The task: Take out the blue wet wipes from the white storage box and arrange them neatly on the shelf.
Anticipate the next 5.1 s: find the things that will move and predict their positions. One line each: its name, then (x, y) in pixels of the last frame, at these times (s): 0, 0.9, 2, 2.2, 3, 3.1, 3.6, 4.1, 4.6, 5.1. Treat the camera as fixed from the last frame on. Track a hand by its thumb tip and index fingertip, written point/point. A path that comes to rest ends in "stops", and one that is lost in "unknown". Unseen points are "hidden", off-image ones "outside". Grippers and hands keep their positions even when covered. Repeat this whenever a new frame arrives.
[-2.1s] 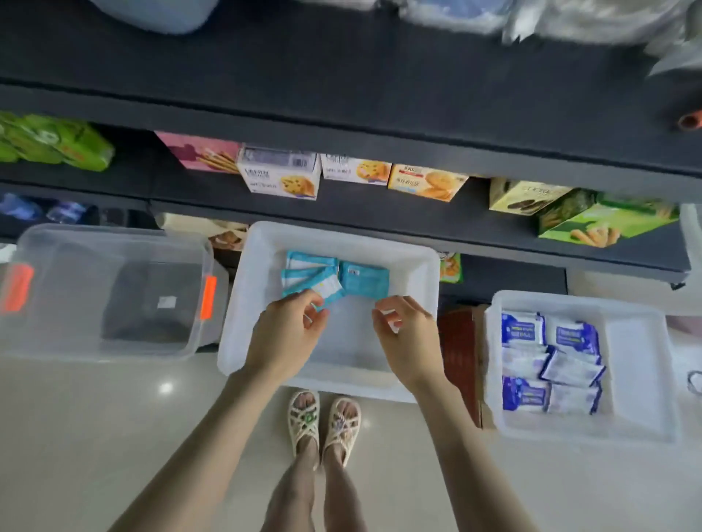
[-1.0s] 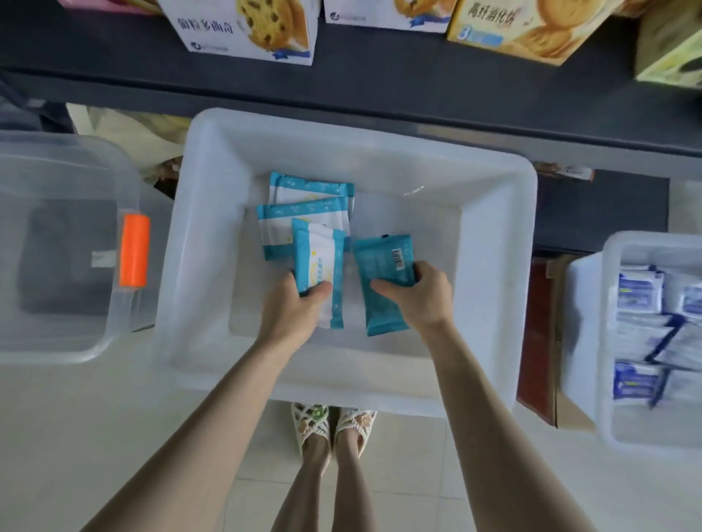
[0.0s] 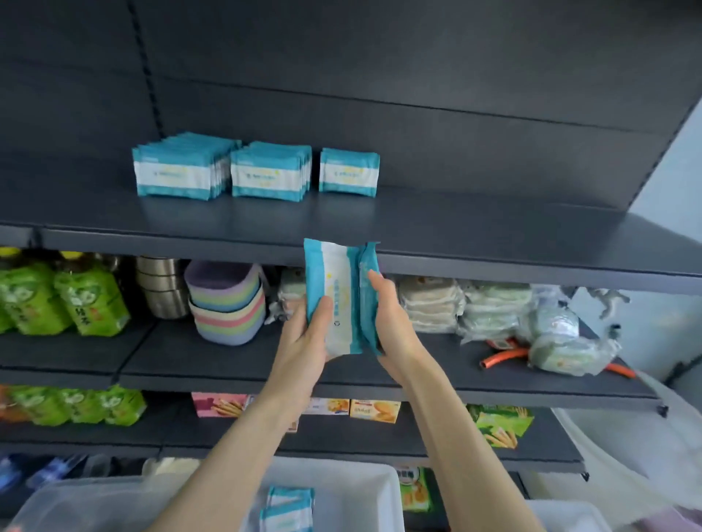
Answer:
teal wet wipes pack: (332, 297) (336, 171) (344, 178) (344, 172) hidden hidden hidden hidden hidden hidden
teal wet wipes pack: (370, 296) (381, 181) (381, 176) (379, 170) (354, 180) (353, 179) stops
left hand: (332, 296)/(341, 283) (333, 172)/(330, 161) (337, 169)/(337, 152) (351, 159)/(345, 145) (332, 169)/(332, 152) (327, 171)/(332, 151) (329, 182)/(338, 145) (335, 168)/(335, 141) (313, 230)/(310, 230) (284, 481)/(283, 475)
right hand: (364, 275)/(341, 267) (382, 174)/(390, 166) (384, 170)/(389, 159) (383, 167)/(388, 158) (366, 179)/(375, 162) (364, 180)/(374, 159) (358, 188)/(364, 149) (361, 174)/(368, 141) (352, 224)/(354, 224) (322, 454)/(321, 453)

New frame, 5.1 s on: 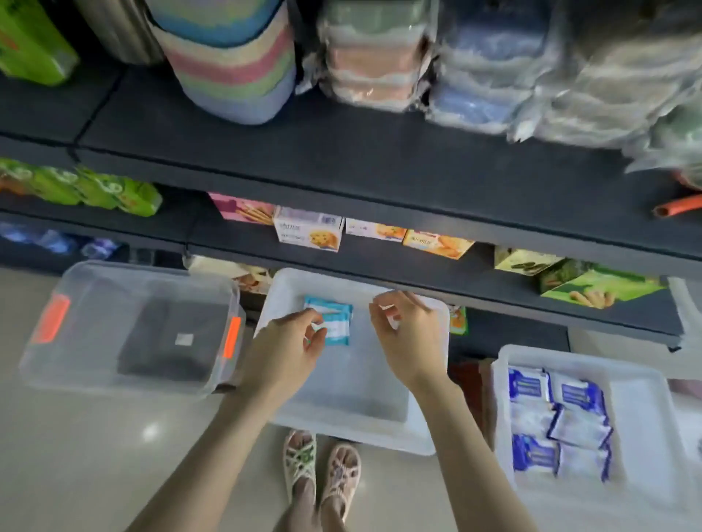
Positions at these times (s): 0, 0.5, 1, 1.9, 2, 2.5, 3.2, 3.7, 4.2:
teal wet wipes pack: (331, 329) (331, 329) (326, 348) outside hidden hidden hidden outside outside
teal wet wipes pack: (328, 307) (328, 307) (323, 321) (432, 243) hidden hidden outside outside outside
left hand: (322, 326)/(321, 317) (309, 335)/(293, 328) (319, 331)/(317, 331) (409, 248)/(357, 190) (560, 153)/outside unknown
right hand: (376, 303)/(374, 301) (338, 339)/(343, 333) (335, 336)/(340, 334) outside unknown

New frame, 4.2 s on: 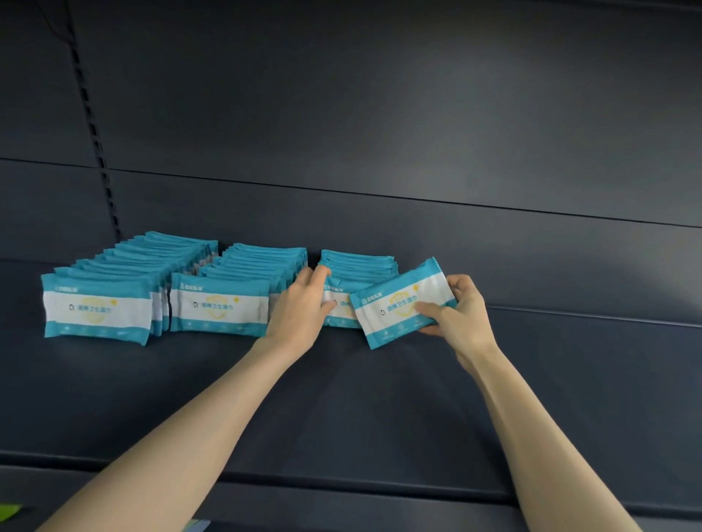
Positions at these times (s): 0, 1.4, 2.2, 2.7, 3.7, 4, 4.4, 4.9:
teal wet wipes pack: (403, 303) (357, 311) (353, 311) (352, 311) (346, 310) stops
left hand: (335, 297)/(328, 270) (343, 316)/(342, 260) (346, 328)/(351, 254) (342, 327)/(362, 258) (228, 322)/(239, 266) (228, 336)/(244, 293) (252, 327)/(264, 277) (255, 311)/(263, 258)
right hand: (416, 302)/(432, 286) (371, 326)/(375, 264) (373, 327)/(377, 268) (371, 327)/(375, 268) (319, 318)/(331, 266) (343, 320)/(336, 267) (345, 317)/(341, 264) (329, 314)/(333, 260)

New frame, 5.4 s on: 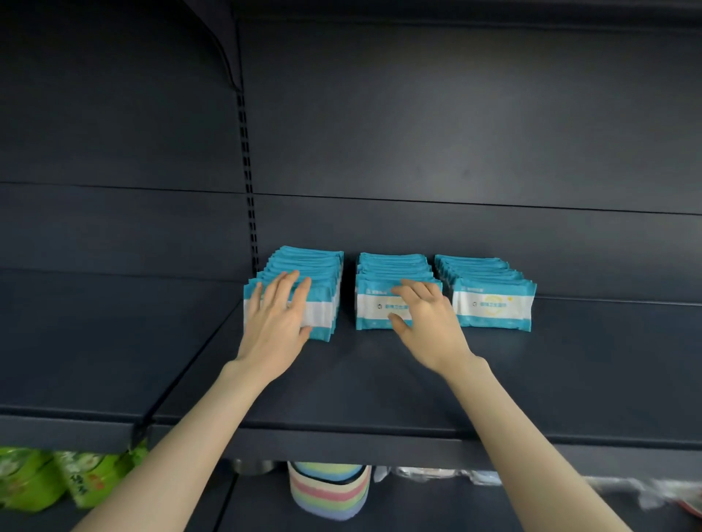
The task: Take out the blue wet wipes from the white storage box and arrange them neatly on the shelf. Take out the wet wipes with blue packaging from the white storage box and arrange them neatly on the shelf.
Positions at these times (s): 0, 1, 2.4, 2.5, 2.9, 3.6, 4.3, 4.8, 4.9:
teal wet wipes pack: (287, 313) (374, 324) (490, 311) stops
left hand: (303, 327)/(302, 278) (383, 313)/(385, 296) (465, 345)/(464, 292) (464, 343)/(465, 291) (488, 308)/(487, 263) outside outside outside outside
right hand: (391, 310)/(391, 282) (395, 327)/(400, 311) (504, 317)/(503, 268) (504, 317)/(503, 267) (509, 319)/(508, 269) outside outside outside outside

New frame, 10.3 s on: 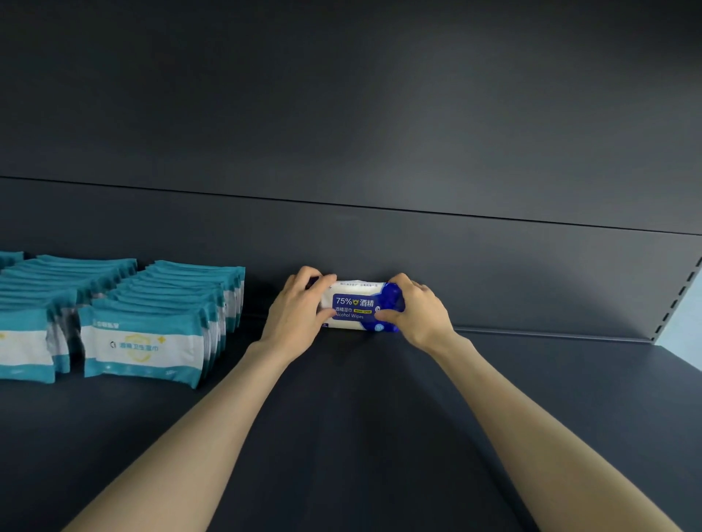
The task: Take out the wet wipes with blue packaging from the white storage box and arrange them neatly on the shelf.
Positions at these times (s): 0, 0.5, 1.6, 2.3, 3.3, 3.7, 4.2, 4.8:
left hand: (333, 306)/(331, 271) (331, 306)/(331, 272) outside outside outside outside unknown
right hand: (377, 307)/(390, 283) (379, 306)/(388, 278) outside outside outside outside outside unknown

